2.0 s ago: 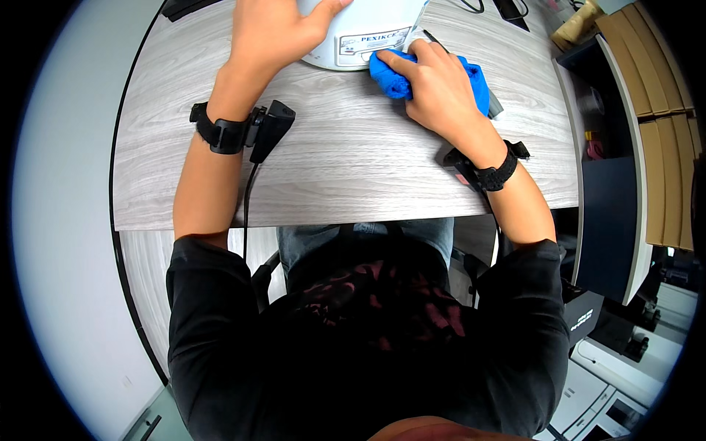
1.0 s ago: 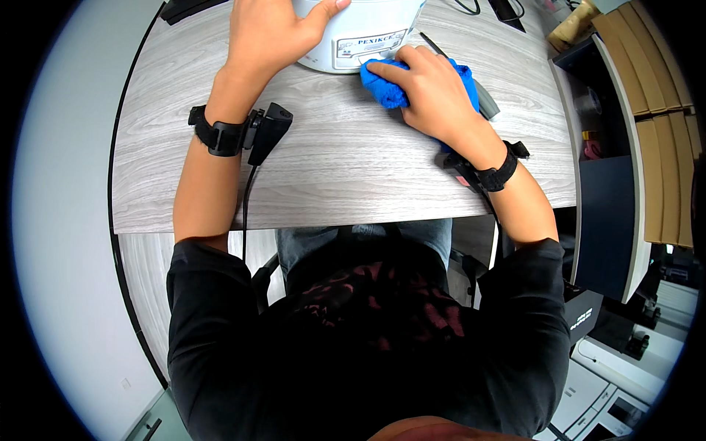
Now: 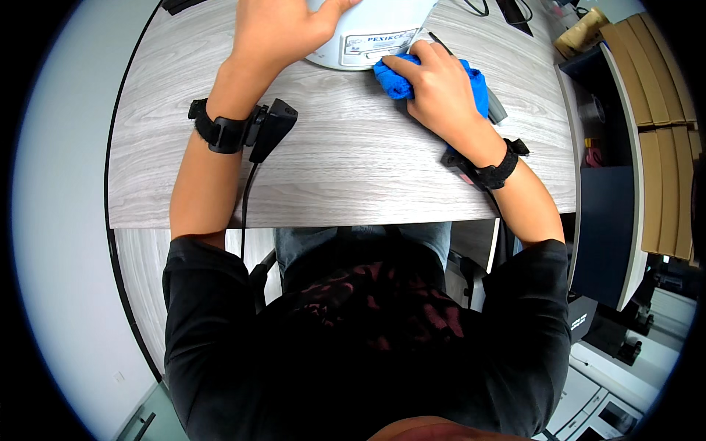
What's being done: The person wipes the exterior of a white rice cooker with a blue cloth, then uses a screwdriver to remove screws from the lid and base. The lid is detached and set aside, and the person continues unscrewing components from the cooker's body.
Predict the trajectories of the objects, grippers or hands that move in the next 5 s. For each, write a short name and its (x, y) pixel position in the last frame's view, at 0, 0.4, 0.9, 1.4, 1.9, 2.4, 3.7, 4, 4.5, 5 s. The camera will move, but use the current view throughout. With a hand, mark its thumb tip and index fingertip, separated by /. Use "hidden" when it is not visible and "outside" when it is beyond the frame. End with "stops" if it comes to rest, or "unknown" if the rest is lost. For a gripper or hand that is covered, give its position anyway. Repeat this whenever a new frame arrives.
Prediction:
blue cloth: (398, 80) (396, 78) (379, 82) (408, 79) (405, 77) (381, 77) (436, 93) (434, 97) (418, 76) (403, 82)
left hand: outside outside outside outside outside outside outside stops
right hand: (409, 81)/(385, 62) (408, 82)/(388, 58) (389, 84)/(373, 67) (418, 78)/(401, 61) (411, 73)/(393, 55) (392, 79)/(370, 59) (433, 59)/(418, 33) (429, 72)/(410, 47) (423, 74)/(404, 54) (412, 84)/(392, 64)

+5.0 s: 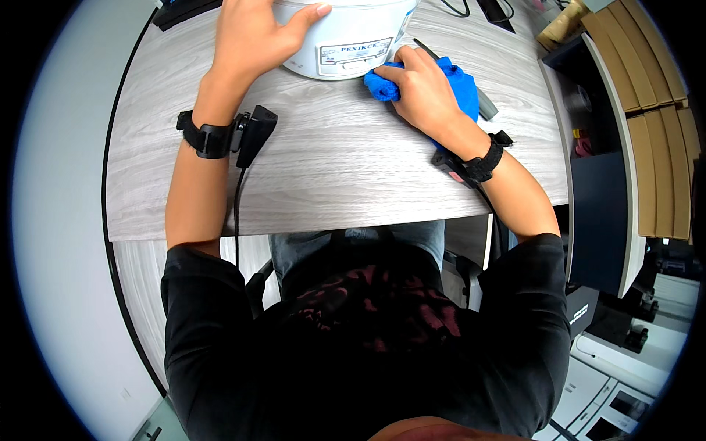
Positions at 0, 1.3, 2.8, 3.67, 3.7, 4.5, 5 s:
blue cloth: (387, 87) (427, 94) (396, 92) (367, 112) (365, 113) (353, 123) (364, 141)
right hand: (396, 88)/(376, 70) (423, 58)/(417, 38) (391, 73)/(375, 41) (354, 86)/(332, 49) (351, 87)/(329, 50) (348, 89)/(322, 53) (343, 103)/(323, 73)

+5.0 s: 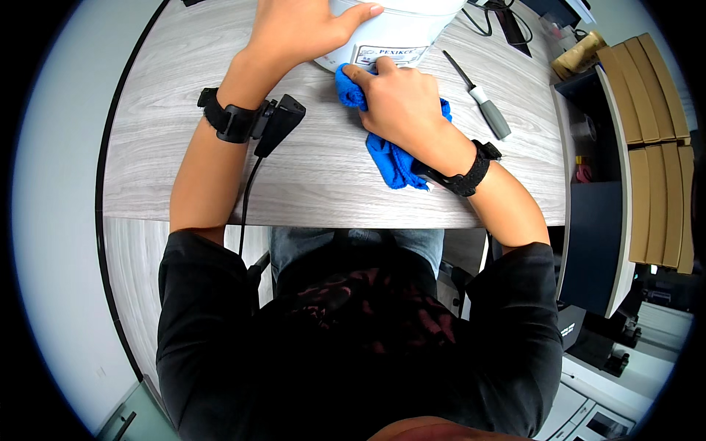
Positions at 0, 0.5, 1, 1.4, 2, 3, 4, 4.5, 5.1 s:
blue cloth: (383, 143) (400, 116) (430, 109) (423, 109) (438, 117) (435, 135) (433, 132) (425, 132) (390, 99)
left hand: (367, 7)/outside (380, 10)/outside (388, 19)/outside (386, 19)/outside (372, 10)/outside (375, 10)/outside stops
right hand: (366, 103)/(350, 70) (399, 90)/(379, 49) (433, 85)/(431, 45) (422, 88)/(416, 50) (432, 80)/(424, 51) (428, 100)/(413, 74) (426, 94)/(413, 67) (415, 96)/(405, 66) (392, 97)/(376, 67)

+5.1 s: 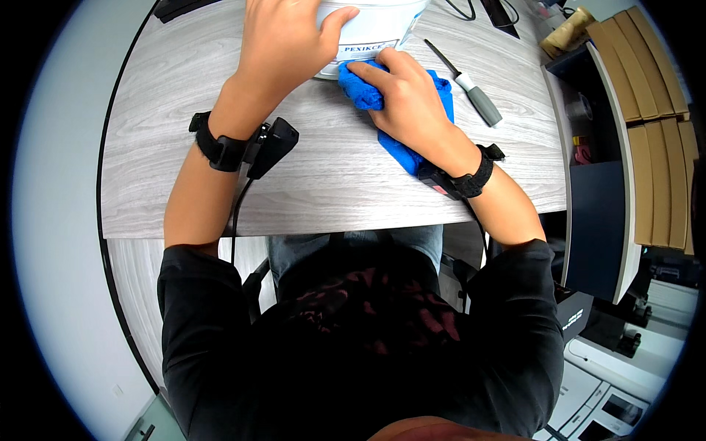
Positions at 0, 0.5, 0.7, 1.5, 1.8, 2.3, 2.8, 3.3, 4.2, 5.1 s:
blue cloth: (370, 97) (351, 98) (343, 96) (403, 124) (383, 130) (412, 126) (382, 97) (374, 97) (358, 96) (367, 100)
right hand: (372, 94)/(351, 66) (360, 97)/(341, 68) (352, 93)/(338, 71) (398, 89)/(385, 62) (375, 92)/(360, 67) (403, 85)/(388, 61) (384, 94)/(369, 68) (382, 99)/(363, 66) (372, 101)/(353, 68) (379, 105)/(353, 74)

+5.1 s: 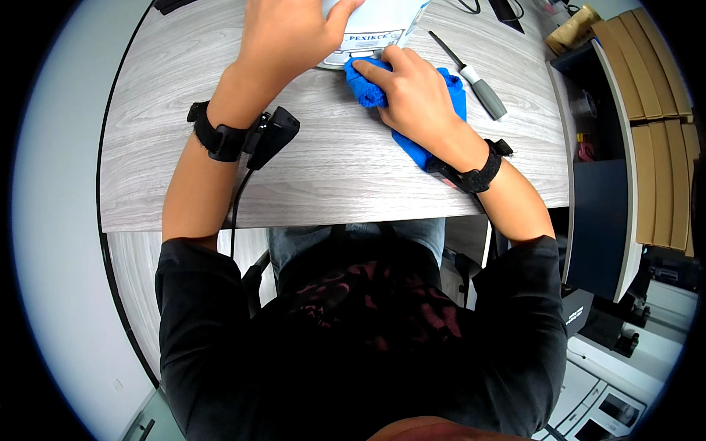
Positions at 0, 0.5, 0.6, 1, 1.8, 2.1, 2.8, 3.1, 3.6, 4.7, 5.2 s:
white rice cooker: (366, 22) (365, 23) (365, 23) (370, 19) (366, 14) (360, 5) outside outside outside outside outside
blue cloth: (371, 90) (359, 88) (372, 87) (383, 85) (417, 83) (447, 83) (533, 131) (572, 102) (525, 71) (570, 97) (570, 97)
right hand: (383, 95)/(357, 63) (375, 93)/(351, 63) (384, 92)/(360, 60) (390, 92)/(365, 61) (420, 85)/(399, 56) (429, 88)/(430, 45) (456, 107)/(459, 65) (501, 76)/(506, 40) (491, 67)/(495, 38) (374, 28)/outside (372, 49)/outside

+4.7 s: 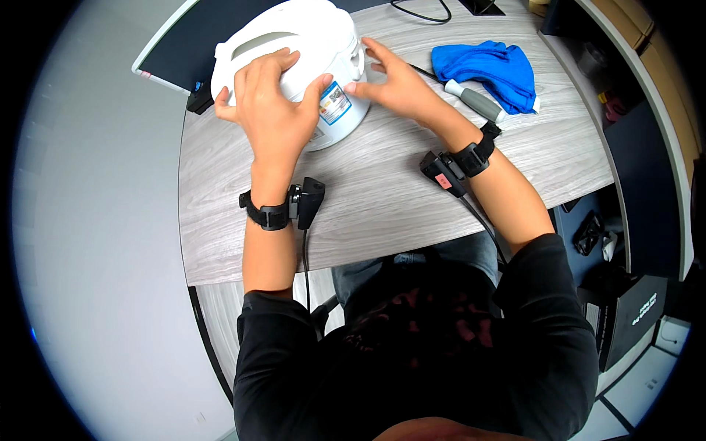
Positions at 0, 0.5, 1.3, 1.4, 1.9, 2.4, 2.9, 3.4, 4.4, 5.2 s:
white rice cooker: (296, 71) (285, 72) (281, 72) (280, 75) (278, 75) (278, 65) stops
gray-handled screwdriver: (456, 89) (456, 89) (453, 85) (452, 85) (428, 54) (426, 48) stops
left hand: (330, 79)/(297, 58) (292, 78)/(269, 63) (340, 97)/(333, 86) (338, 98)/(332, 88) (321, 72)/(308, 43) (322, 68)/(297, 39) stops
right hand: (342, 92)/(363, 37) (353, 108)/(354, 51) (481, 108)/(487, 96) (477, 106)/(484, 96) (469, 49)/(460, 50) (487, 36)/(467, 39) (482, 37)/(462, 41) (478, 28)/(460, 33) (470, 48)/(475, 20) (469, 44)/(465, 30)

